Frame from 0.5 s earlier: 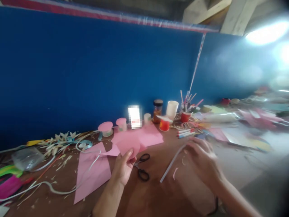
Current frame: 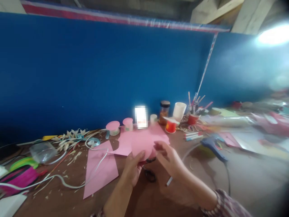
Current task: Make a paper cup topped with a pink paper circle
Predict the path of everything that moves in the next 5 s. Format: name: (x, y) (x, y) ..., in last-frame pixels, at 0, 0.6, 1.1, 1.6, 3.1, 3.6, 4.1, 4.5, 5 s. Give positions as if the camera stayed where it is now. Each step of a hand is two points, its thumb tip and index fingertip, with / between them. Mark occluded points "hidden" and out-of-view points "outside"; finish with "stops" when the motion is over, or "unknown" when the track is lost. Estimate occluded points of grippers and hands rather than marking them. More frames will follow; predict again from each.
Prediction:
small pink paper piece: (143, 146) (142, 146) (142, 150) (140, 148) (158, 155) (168, 152) (161, 146) (150, 145) (145, 145)
small white tube: hidden hidden (176, 136) (176, 136) (148, 129) (180, 131) (178, 133) stops
left hand: (145, 150)/(143, 145) (144, 149)/(140, 146) (143, 149)/(139, 148) (141, 149)/(137, 148) (145, 131)/(146, 133) (180, 137)/(182, 135) (156, 150)/(157, 156) (153, 150)/(151, 153) (147, 152)/(147, 151)
right hand: (156, 152)/(154, 143) (156, 154)/(152, 146) (161, 167)/(157, 156) (153, 162)/(152, 149) (164, 151)/(160, 153) (174, 146)/(170, 149) (166, 147)/(163, 146) (152, 147)/(154, 149) (148, 150)/(151, 151)

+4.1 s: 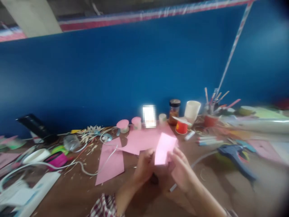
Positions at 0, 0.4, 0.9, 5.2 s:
small pink paper piece: (164, 149) (151, 147) (147, 147) (134, 140)
left hand: (159, 153)/(161, 158) (155, 153)/(154, 155) (150, 153)/(151, 152) (146, 178)/(150, 178)
right hand: (167, 152)/(166, 149) (154, 149)/(157, 151) (149, 152)/(153, 153) outside

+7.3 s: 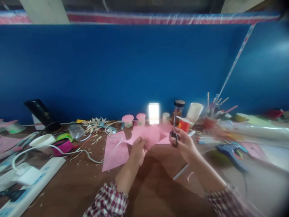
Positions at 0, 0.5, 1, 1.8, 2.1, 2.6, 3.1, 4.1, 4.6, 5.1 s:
small pink paper piece: (148, 137) (155, 144) (158, 144) (153, 142) (154, 142) (155, 143) (147, 137) (143, 139) (146, 140) (147, 140)
black-handled scissors: (174, 133) (171, 137) (173, 138) (168, 142) (169, 142) (169, 144) (167, 144) (158, 154) (159, 148) (159, 147)
left hand: (149, 138)/(145, 142) (151, 144)/(150, 144) (158, 149)/(155, 143) (153, 145)/(152, 143) (157, 147)/(154, 143) (157, 148)/(154, 145) (151, 143)/(149, 142) (148, 142)/(145, 143) (152, 144)/(152, 143) (153, 145)/(154, 143)
right hand: (170, 138)/(171, 131) (166, 142)/(169, 136) (167, 142)/(170, 137) (162, 148)/(165, 142) (162, 146)/(166, 141) (166, 147)/(166, 141) (164, 149)/(164, 142) (154, 157)/(152, 155) (157, 153)/(155, 151) (157, 152)/(155, 152)

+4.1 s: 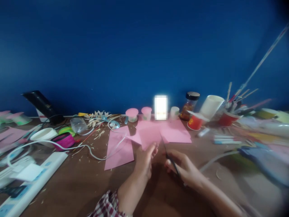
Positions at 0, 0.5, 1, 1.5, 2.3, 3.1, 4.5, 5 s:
small pink paper piece: (150, 137) (156, 140) stops
black-handled scissors: (168, 156) (170, 150) stops
left hand: (156, 141)/(152, 141) (162, 144)/(161, 142) (163, 145)/(162, 142) (163, 145)/(161, 142) (161, 144)/(157, 142) (160, 144)/(158, 142) (161, 145)/(156, 141) (160, 144)/(155, 141)
right hand: (165, 160)/(160, 156) (167, 156)/(164, 151) stops

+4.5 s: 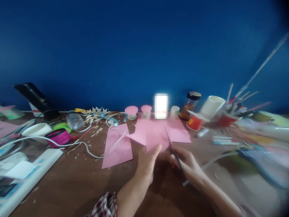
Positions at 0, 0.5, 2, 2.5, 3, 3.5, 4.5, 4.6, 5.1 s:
right hand: (168, 156)/(165, 151) (168, 155)/(165, 151) (168, 156)/(165, 151) (168, 157)/(166, 154) (169, 156)/(166, 153) (169, 156)/(166, 153) (169, 156)/(165, 152) (169, 156)/(165, 152) (169, 157)/(169, 159)

